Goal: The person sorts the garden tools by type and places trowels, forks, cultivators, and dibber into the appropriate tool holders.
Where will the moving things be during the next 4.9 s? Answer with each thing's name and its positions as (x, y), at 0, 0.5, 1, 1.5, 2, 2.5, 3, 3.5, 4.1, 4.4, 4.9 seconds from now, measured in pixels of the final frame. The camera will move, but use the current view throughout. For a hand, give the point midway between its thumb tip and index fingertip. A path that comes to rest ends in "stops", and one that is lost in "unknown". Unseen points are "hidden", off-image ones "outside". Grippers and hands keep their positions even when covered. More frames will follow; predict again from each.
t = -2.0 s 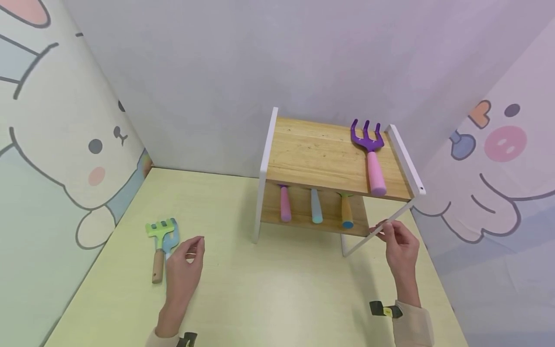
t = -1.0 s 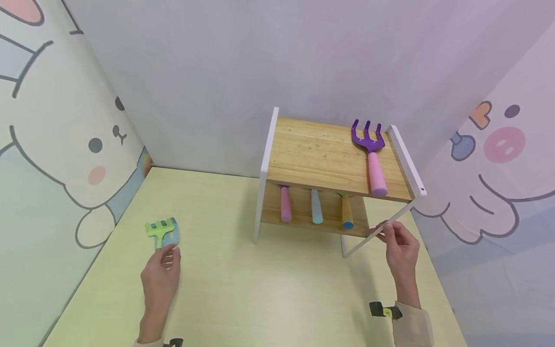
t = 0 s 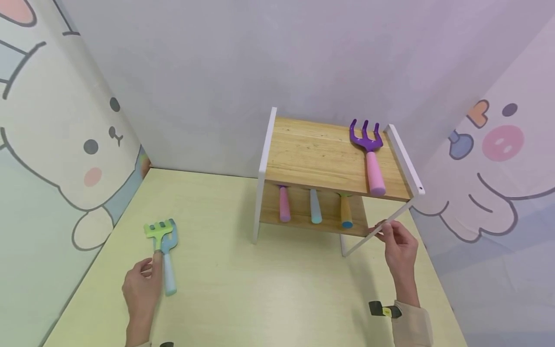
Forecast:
green rake with wooden handle: (158, 250) (158, 249) (159, 250) (164, 248) (171, 241) (178, 234) (184, 228) (190, 222) (194, 214) (201, 207) (216, 195)
left hand: (147, 261) (148, 264) (151, 265) (157, 263) (166, 258) (173, 253) (177, 246) (182, 242) (187, 237) (192, 231) (206, 222)

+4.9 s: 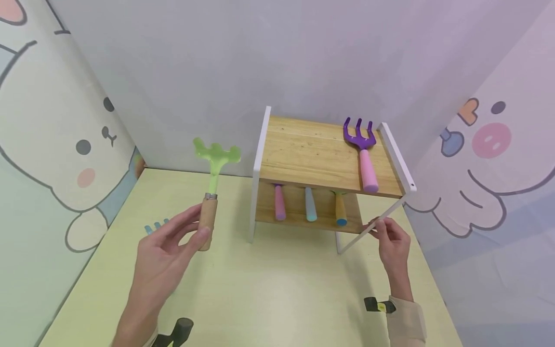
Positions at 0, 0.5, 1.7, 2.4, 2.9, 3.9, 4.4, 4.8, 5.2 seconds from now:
green rake with wooden handle: (211, 195) (238, 184) (292, 156) (306, 148) (316, 148) (325, 145) stops
left hand: (201, 221) (228, 210) (288, 176) (306, 163) (322, 157) (331, 164) (336, 165) (332, 154) (330, 162)

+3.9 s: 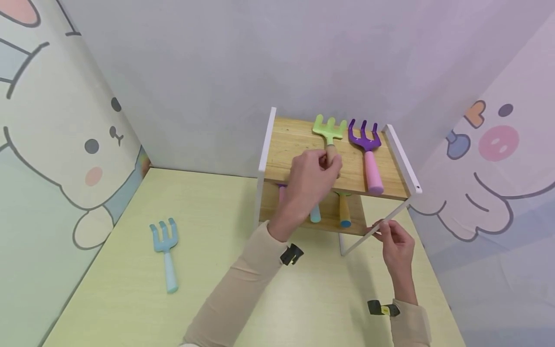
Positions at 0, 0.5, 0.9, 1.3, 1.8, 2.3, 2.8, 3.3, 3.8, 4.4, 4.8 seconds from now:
left hand: (336, 165) (341, 166) (337, 155) (335, 163) (325, 179) (306, 195) (278, 209) (252, 219) (231, 228) (206, 239) (189, 246)

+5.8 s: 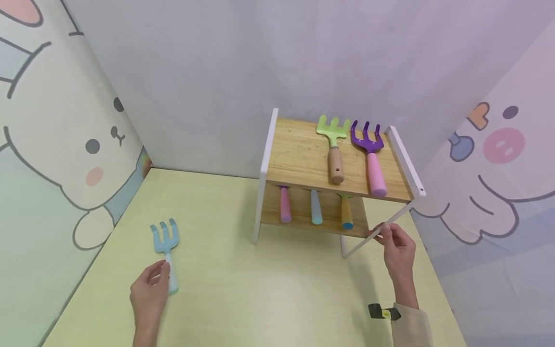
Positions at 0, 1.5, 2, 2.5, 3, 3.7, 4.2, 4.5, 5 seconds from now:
light blue garden fork: (167, 254) (167, 254) (169, 253) (172, 246) (176, 239) (184, 223) (194, 209) (202, 200) (220, 183)
left hand: (158, 265) (167, 275) (173, 272) (176, 267) (179, 262) (187, 248) (197, 239) (205, 231) (222, 219)

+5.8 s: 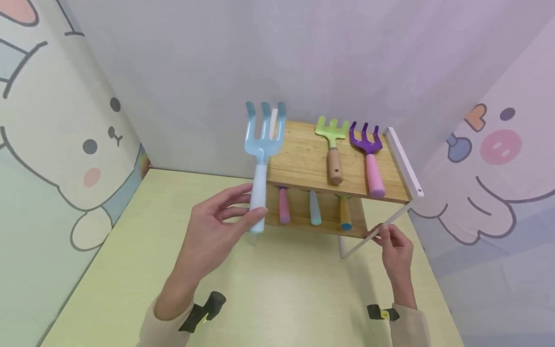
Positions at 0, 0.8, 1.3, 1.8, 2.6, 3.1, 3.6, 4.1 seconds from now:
light blue garden fork: (261, 165) (284, 152) (290, 154) (290, 153) (294, 145) stops
left hand: (259, 201) (289, 182) (297, 180) (296, 180) (299, 170) (300, 167) (297, 162) (292, 174)

